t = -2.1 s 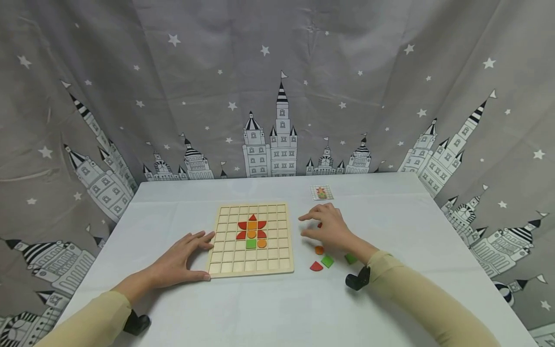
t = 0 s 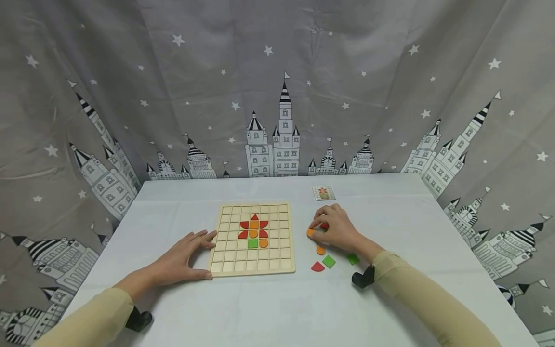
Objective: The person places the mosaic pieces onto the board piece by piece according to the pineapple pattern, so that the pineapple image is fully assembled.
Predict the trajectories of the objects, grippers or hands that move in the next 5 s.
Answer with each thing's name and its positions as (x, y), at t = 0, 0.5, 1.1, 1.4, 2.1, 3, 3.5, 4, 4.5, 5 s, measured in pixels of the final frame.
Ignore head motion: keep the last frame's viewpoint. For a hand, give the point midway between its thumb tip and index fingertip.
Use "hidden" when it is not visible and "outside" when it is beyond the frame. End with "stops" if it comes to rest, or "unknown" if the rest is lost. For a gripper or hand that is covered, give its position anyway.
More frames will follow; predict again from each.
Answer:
orange circle tile: (310, 232) (280, 232) (248, 243) (243, 244) stops
right hand: (299, 232) (269, 233) (238, 244) (232, 244) (241, 234) (314, 226) (330, 231) (329, 233) (324, 234) (315, 246)

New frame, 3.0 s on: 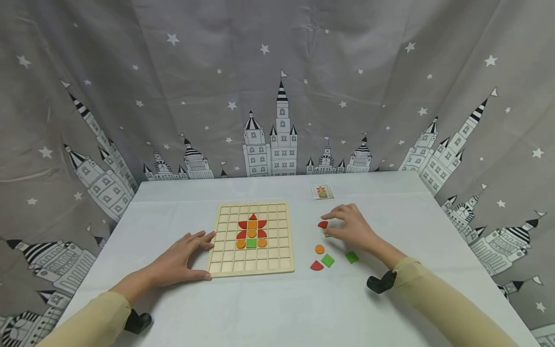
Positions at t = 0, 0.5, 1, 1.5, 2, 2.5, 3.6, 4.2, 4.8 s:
orange circle tile: (320, 250) (320, 250) (320, 250) (320, 250) (320, 250) (319, 249) (279, 245) (252, 254) (250, 254)
right hand: (312, 225) (327, 230) (327, 231) (322, 233) (313, 245) (308, 250) (268, 246) (243, 254) (243, 253)

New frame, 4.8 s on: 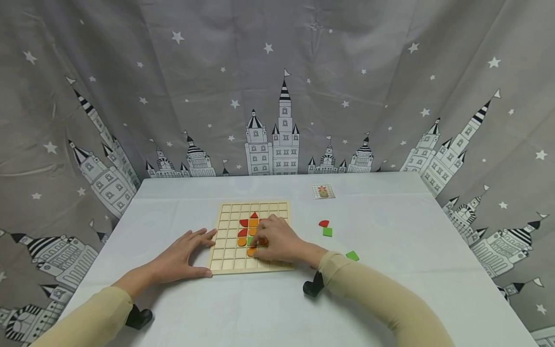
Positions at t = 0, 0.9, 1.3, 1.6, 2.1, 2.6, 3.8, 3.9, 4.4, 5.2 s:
green square tile: (352, 255) (352, 255) (352, 255) (352, 255) (352, 257) (352, 256) (318, 245) (309, 245) (271, 249) (262, 250)
right hand: (244, 251) (304, 228) (324, 239) (336, 252) (343, 256) (344, 256) (311, 245) (301, 245) (264, 250) (256, 251)

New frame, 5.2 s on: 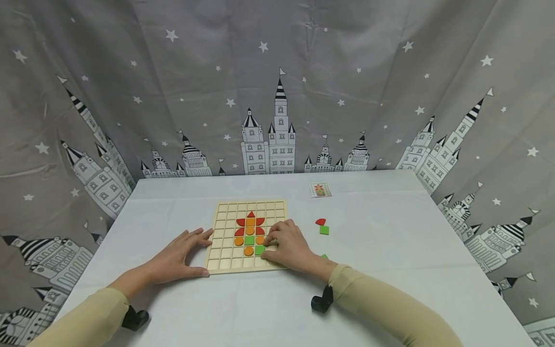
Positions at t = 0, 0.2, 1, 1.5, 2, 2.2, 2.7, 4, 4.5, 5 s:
green square tile: (324, 229) (324, 229) (324, 229) (324, 229) (324, 231) (324, 231) (324, 230) (316, 225) (271, 236) (243, 253)
right hand: (253, 251) (257, 248) (304, 229) (315, 229) (315, 231) (315, 231) (316, 230) (307, 226) (264, 237) (235, 253)

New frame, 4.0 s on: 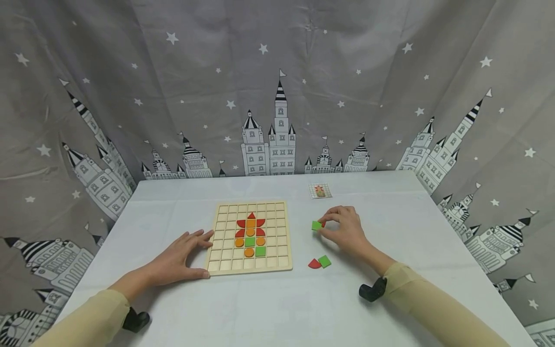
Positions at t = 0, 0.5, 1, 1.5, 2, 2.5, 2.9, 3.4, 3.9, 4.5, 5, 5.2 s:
green square tile: (317, 226) (272, 237) (244, 254) (238, 252) stops
right hand: (308, 227) (265, 238) (236, 254) (231, 254) (230, 252) (243, 244) (247, 246) (256, 246) (298, 237) (312, 237) (314, 224) (311, 222)

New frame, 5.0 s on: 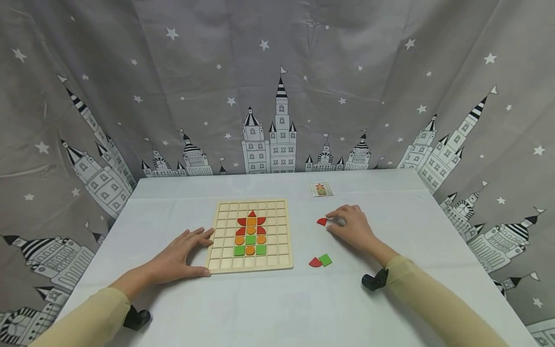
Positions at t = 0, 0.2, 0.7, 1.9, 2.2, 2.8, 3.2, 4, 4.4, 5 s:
red quarter-circle tile: (322, 222) (322, 221) (323, 223) (323, 231) (323, 231) (323, 229) (313, 230) (263, 259) stops
right hand: (316, 222) (312, 220) (315, 225) (313, 230) (309, 231) (309, 231) (298, 233) (250, 260) stops

